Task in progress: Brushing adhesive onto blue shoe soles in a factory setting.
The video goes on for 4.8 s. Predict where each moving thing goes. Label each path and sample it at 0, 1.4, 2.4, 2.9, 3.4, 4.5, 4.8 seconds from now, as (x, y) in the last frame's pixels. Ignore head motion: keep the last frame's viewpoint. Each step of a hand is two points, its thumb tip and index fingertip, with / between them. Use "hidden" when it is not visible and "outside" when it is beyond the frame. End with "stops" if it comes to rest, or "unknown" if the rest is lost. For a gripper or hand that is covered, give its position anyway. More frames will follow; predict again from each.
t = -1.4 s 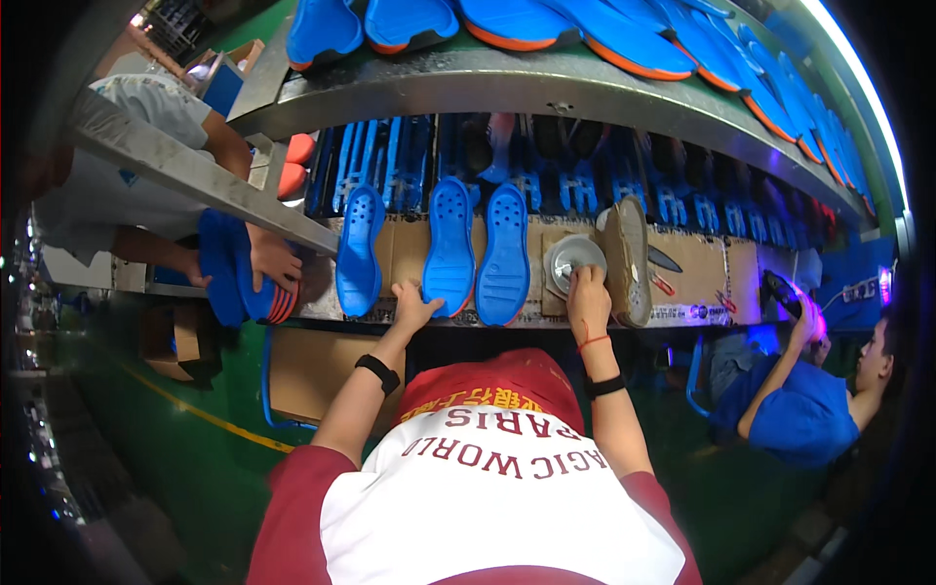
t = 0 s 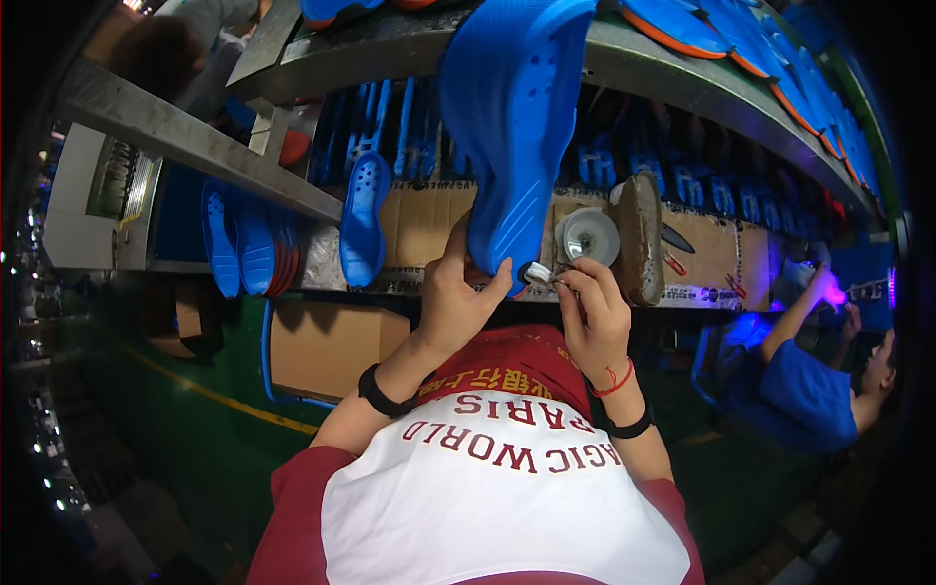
small adhesive brush: (541, 273) (585, 268) (579, 247) (582, 247) (572, 258) (531, 259) (537, 257)
blue shoe sole: (512, 139) (500, 24) hidden hidden hidden hidden hidden
blue shoe sole: (515, 231) (515, 231) (511, 225) (432, 204) (461, 136) (505, 128) (508, 125)
left hand: (507, 263)/(481, 206) (482, 101)/(461, 71) (493, 266)/(488, 262) (458, 289)/(446, 245) (484, 251)/(465, 209) (495, 256)/(469, 198) (495, 256)/(470, 197)
right hand: (566, 286)/(569, 277) (608, 275)/(613, 266) (584, 248)/(589, 246) (584, 248)/(586, 245) (593, 264)/(598, 257) (555, 271)/(559, 259) (560, 267)/(564, 255)

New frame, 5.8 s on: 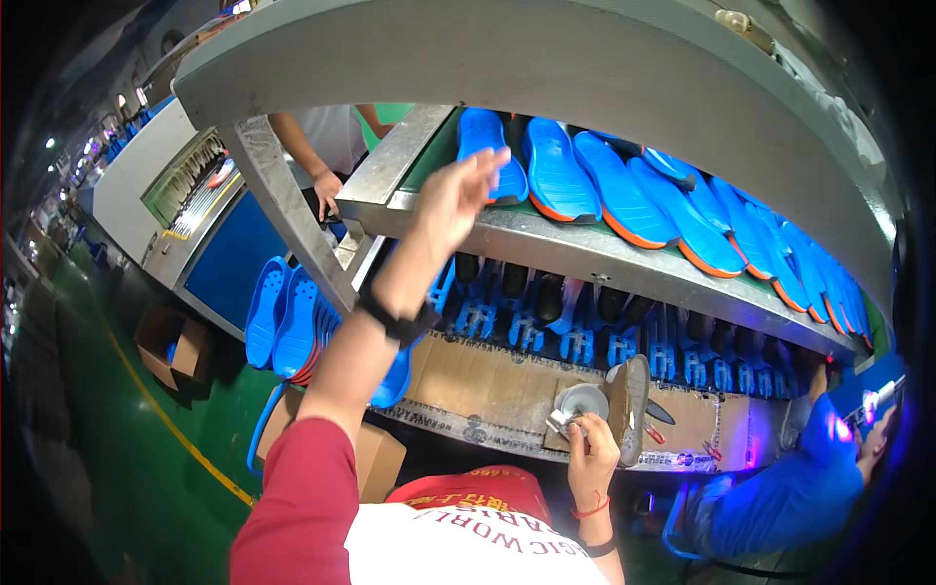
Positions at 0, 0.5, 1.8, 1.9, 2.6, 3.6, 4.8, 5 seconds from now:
small adhesive brush: (560, 423) (529, 427) (552, 433) (553, 432) (568, 414) (527, 416) (558, 415) (554, 418)
blue shoe sole: (395, 377) (395, 377) (395, 377) (395, 377) (389, 350) (511, 313) (498, 294) (467, 221)
stack of blue orange-edged soles: (304, 325) (304, 325) (504, 371) (507, 370) (519, 379) stops
left hand: (466, 161)/(482, 155) (274, 377)/(291, 383) (490, 429)/(484, 416) (494, 428)/(487, 416) (354, 375)/(338, 373) (489, 407)/(482, 383) (490, 388)/(469, 348) (456, 285)/(447, 257)
right hand: (575, 428)/(580, 423) (546, 432)/(548, 426) (565, 440)/(567, 438) (566, 439)/(568, 437) (569, 415)/(574, 413) (544, 428)/(547, 420) (570, 427)/(574, 422) (569, 430)/(574, 424)

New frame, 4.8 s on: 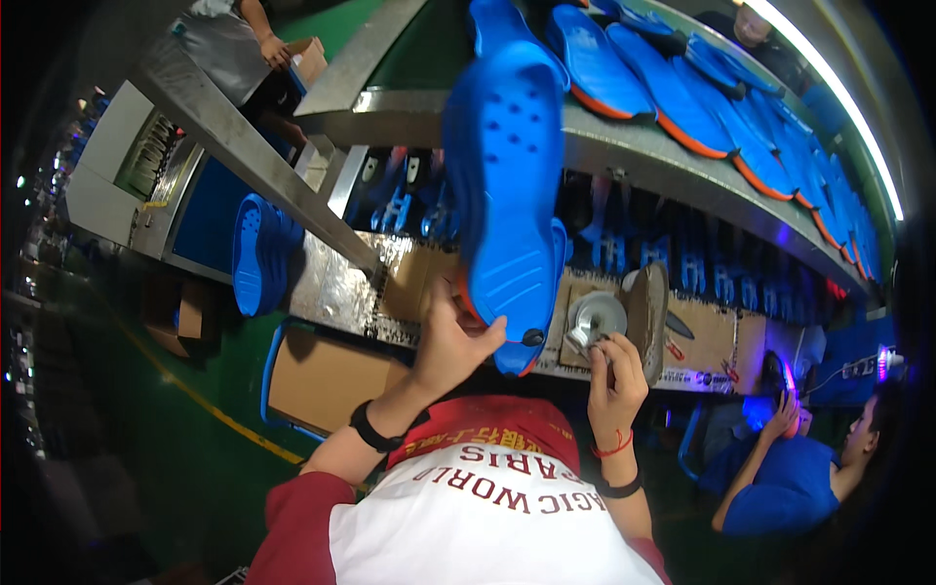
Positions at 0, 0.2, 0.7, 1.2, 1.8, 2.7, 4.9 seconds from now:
small adhesive brush: (584, 338) (579, 341) (572, 350) (572, 352) (539, 359) (537, 353) (522, 334)
blue shoe sole: (506, 197) (454, 107) (444, 54) stops
blue shoe sole: hidden hidden hidden (527, 292) (491, 233) (521, 226) hidden
left hand: (504, 312)/(475, 266) (451, 191)/(438, 160) (467, 272)/(463, 262) (501, 337)/(492, 318) (489, 342)/(481, 306) (497, 343)/(490, 306) (279, 320)/(281, 316)
right hand: (597, 352)/(602, 346) (597, 355)/(602, 348) (591, 358)/(596, 353) (588, 360)/(592, 355) (559, 370)/(565, 363) (558, 364)/(561, 356) (537, 341)/(540, 339)

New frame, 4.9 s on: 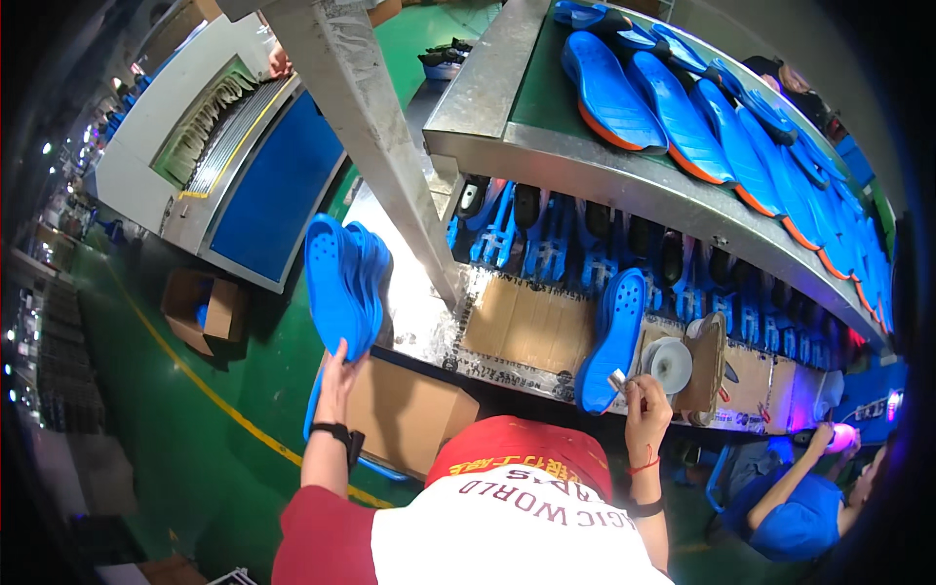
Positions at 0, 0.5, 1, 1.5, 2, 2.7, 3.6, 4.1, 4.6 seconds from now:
small adhesive brush: (620, 380) (661, 374) (657, 368) (657, 369) (678, 375) (651, 388) (684, 379) (665, 382) (658, 368)
stack of blue soles: (347, 288) (464, 341) (459, 307) (490, 317) stops
blue shoe sole: hidden hidden hidden (473, 305) (598, 268) (674, 276) (653, 220) (596, 117) (596, 117)
left hand: (343, 342)/(340, 336) (444, 398)/(436, 382) (423, 351)/(411, 344) (440, 351)/(442, 343) (602, 380)/(591, 345) (625, 385)/(614, 345) (640, 323)/(612, 271) (516, 177)/(520, 167) (437, 357)/(426, 341)
right hand: (634, 388)/(635, 386) (666, 382)/(669, 379) (659, 371)/(662, 370) (661, 371)/(664, 369) (687, 388)/(691, 385) (666, 399)/(673, 392) (696, 390)/(702, 384) (678, 390)/(682, 385) (663, 371)/(665, 369)

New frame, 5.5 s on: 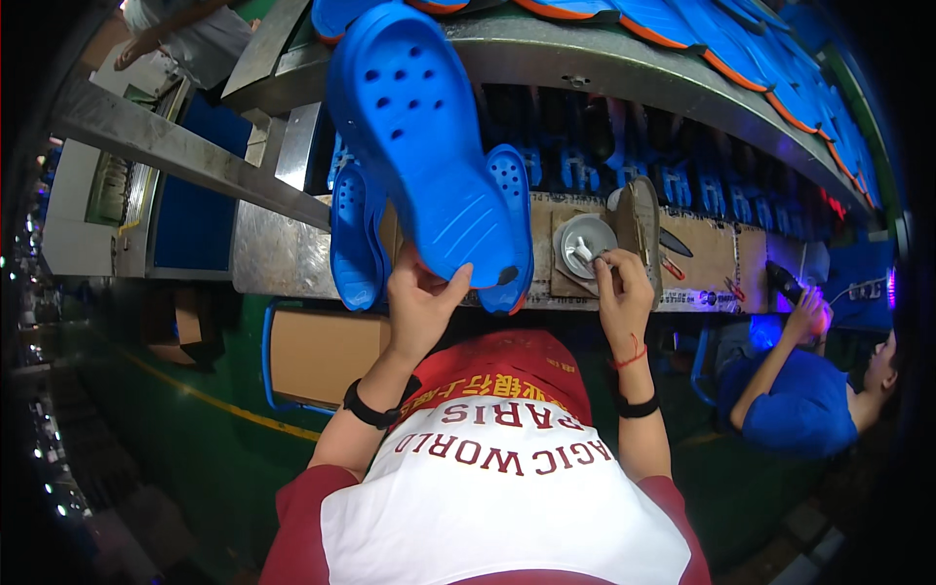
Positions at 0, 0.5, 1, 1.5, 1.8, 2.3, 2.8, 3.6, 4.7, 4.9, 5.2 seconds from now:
small adhesive brush: (585, 254) (533, 271) (527, 273) (542, 263) (572, 254) (548, 271) (578, 250) (578, 252) (520, 283) (526, 278) (534, 277)
blue shoe sole: (427, 154) (511, 141) (535, 140) (559, 141) (454, 96) (313, 20) (302, 28) stops
blue shoe sole: hidden hidden hidden hidden hidden hidden (501, 226) (423, 200) (506, 149) (506, 146) (512, 146)
left hand: (467, 267)/(442, 231) (491, 272)/(465, 227) (489, 274)/(461, 225) (493, 273)/(469, 221) (441, 223)/(394, 165) (262, 37)/(270, 39) (470, 265)/(456, 245) (466, 294)/(452, 247) (488, 268)/(464, 216) stops
right hand: (601, 266)/(604, 262) (556, 285)/(559, 275) (553, 280)/(554, 270) (569, 275)/(571, 264) (591, 266)/(594, 258) (569, 278)/(573, 270) (582, 248)/(588, 248) (585, 255)/(589, 252) (545, 293)/(548, 282) (551, 291)/(553, 280) (558, 289)/(560, 279)

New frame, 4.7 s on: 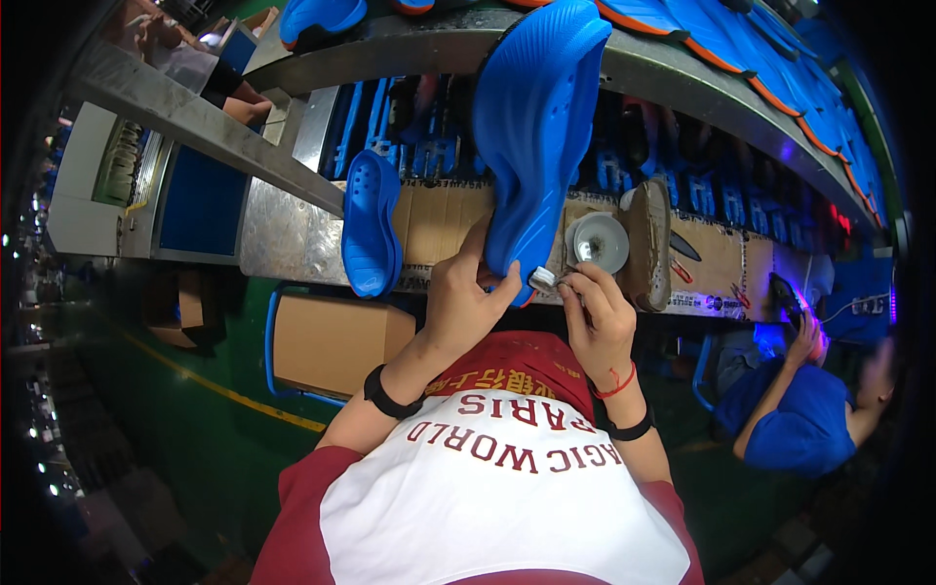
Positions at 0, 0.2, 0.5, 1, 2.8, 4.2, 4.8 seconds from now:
small adhesive brush: (546, 279) (551, 275) (559, 275) (591, 264) (564, 257) (601, 245) (558, 261)
blue shoe sole: (538, 146) (539, 143) (545, 143) (515, 122) hidden hidden hidden
blue shoe sole: hidden hidden hidden hidden (372, 219) (471, 145) (525, 129)
left hand: (515, 263)/(494, 210) (516, 266)/(494, 212) (519, 266)/(498, 210) (510, 249)/(479, 197) (355, 223)/(315, 212) (498, 258)/(482, 222) (520, 255)/(504, 237)
right hand: (569, 290)/(573, 280) (574, 289)/(578, 278) (582, 287)/(585, 278) (615, 275)/(618, 269) (568, 265)/(572, 260) (616, 255)/(618, 251) (580, 273)/(583, 263)

